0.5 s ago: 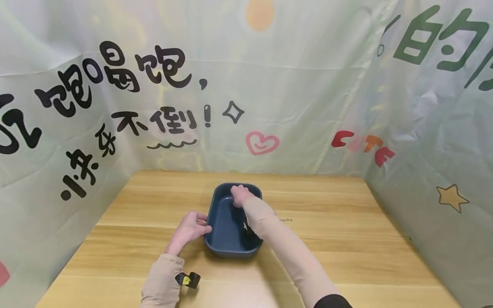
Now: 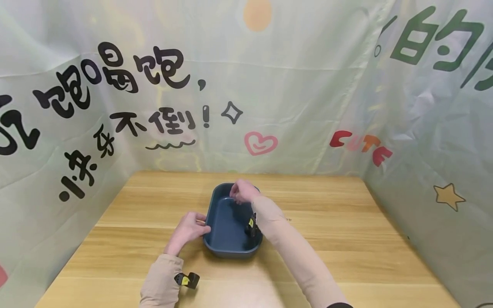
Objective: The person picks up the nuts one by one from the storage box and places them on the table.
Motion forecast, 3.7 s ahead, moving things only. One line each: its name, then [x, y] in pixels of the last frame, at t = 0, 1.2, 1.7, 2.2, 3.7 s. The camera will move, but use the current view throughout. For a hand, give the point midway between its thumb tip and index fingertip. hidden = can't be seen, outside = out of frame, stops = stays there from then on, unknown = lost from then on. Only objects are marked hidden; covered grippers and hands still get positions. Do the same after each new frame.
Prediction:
small metal nut: [232, 198] [252, 195] [275, 200] [292, 208] [292, 219]
right hand: [236, 197] [256, 196] [280, 202] [297, 209] [297, 220]

